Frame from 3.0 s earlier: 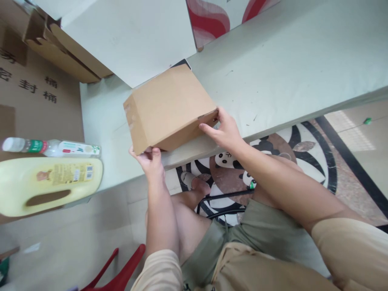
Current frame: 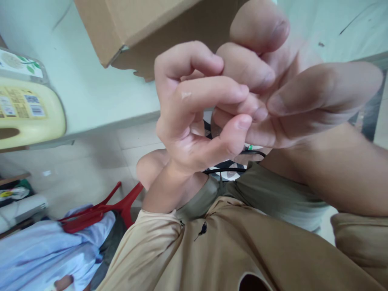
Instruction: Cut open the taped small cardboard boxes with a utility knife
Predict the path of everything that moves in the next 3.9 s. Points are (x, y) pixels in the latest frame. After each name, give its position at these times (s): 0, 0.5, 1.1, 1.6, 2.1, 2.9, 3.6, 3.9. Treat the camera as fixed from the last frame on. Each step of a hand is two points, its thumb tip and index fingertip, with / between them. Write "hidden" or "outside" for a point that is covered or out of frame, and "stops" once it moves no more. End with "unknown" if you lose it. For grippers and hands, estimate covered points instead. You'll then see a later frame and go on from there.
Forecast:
left hand: (261, 117)/(242, 92) (243, 112)/(234, 105) unknown

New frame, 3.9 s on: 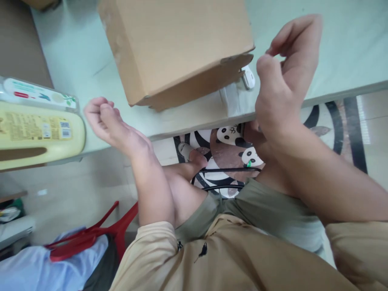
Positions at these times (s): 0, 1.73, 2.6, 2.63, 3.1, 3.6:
small brown cardboard box: (179, 47) (194, 67) hidden hidden hidden hidden
left hand: (104, 104)/(113, 103) (147, 109)/(140, 91) (147, 105)/(132, 79) (149, 106)/(135, 79) (162, 101)/(157, 81) (146, 104)/(146, 99)
right hand: (262, 65)/(269, 57) (241, 52)/(235, 56) (387, 110)/(374, 92) outside unknown

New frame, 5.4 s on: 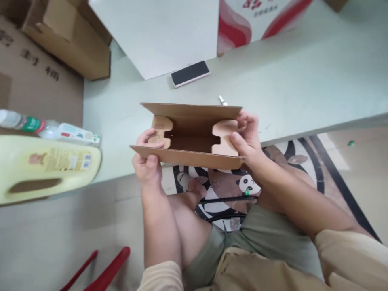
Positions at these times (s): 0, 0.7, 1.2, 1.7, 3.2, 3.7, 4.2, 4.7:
small brown cardboard box: (191, 137) (171, 141) (162, 114) (188, 117) (192, 114) (190, 114) stops
white utility knife: (223, 102) (223, 102) (223, 102) (223, 102) (250, 169) (239, 171) (228, 173) (223, 173)
right hand: (230, 135)/(226, 114) (229, 139)/(215, 116) (219, 144)/(211, 112) (226, 140)/(212, 120) (252, 183)/(247, 176) unknown

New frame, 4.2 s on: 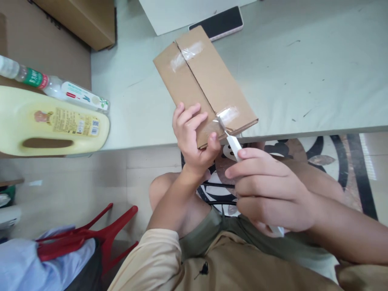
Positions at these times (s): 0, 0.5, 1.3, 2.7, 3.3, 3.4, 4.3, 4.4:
small brown cardboard box: (204, 85) (205, 86) (207, 86) (196, 87) (177, 81) (178, 81) (186, 77) (186, 78)
white utility knife: (246, 166) (239, 165) (233, 158) (303, 90) (247, 86) stops
left hand: (212, 138)/(207, 116) (212, 137)/(209, 117) (207, 135)/(210, 118) (210, 140)/(204, 119) (161, 131)/(163, 117) (161, 132)/(166, 116) (163, 127)/(167, 120) (164, 128)/(168, 121)
right hand: (236, 200)/(235, 209) (241, 213)/(236, 218) (220, 196)/(222, 199) (270, 126)/(280, 110) (239, 111)/(240, 101) (239, 112)/(238, 104) (243, 111)/(238, 108) (243, 111)/(238, 108)

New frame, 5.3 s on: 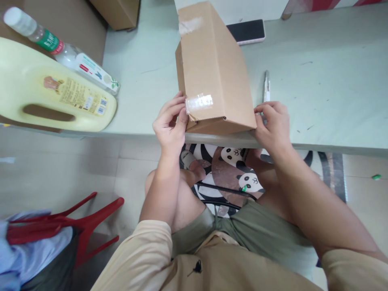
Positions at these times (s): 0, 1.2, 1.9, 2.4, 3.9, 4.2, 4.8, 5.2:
small brown cardboard box: (214, 71) (214, 72) (213, 71) (216, 72) (217, 73) (217, 74) (215, 74) (223, 80)
left hand: (187, 111)/(187, 107) (185, 114)/(182, 109) (175, 111)/(183, 106) (183, 111)/(180, 114) (231, 158)/(244, 139) (220, 144)/(230, 138) (183, 119)/(182, 117) (172, 105)/(169, 98)
right hand: (256, 115)/(250, 115) (257, 114)/(251, 113) (238, 136)/(246, 104) (248, 123)/(249, 94) (251, 113)/(255, 85) (251, 114)/(254, 88) (250, 115)/(252, 88) (247, 117)/(271, 78)

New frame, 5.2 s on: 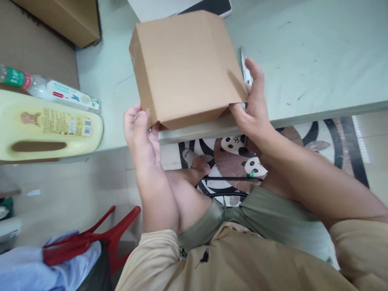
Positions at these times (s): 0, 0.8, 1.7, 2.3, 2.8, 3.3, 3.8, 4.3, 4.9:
small brown cardboard box: (187, 71) (194, 70) (203, 106) (198, 108) (181, 90) (183, 83) (181, 81) (184, 80) (214, 88)
left hand: (141, 111)/(141, 104) (150, 110)/(149, 117) (167, 111)/(149, 100) unknown
right hand: (226, 103)/(239, 54) (238, 92)/(232, 69) (267, 83)/(255, 87) (282, 69)/(268, 72) (256, 84)/(253, 59) (245, 92)/(239, 63) (224, 116)/(219, 78) (230, 107)/(226, 72) (247, 84)/(251, 67)

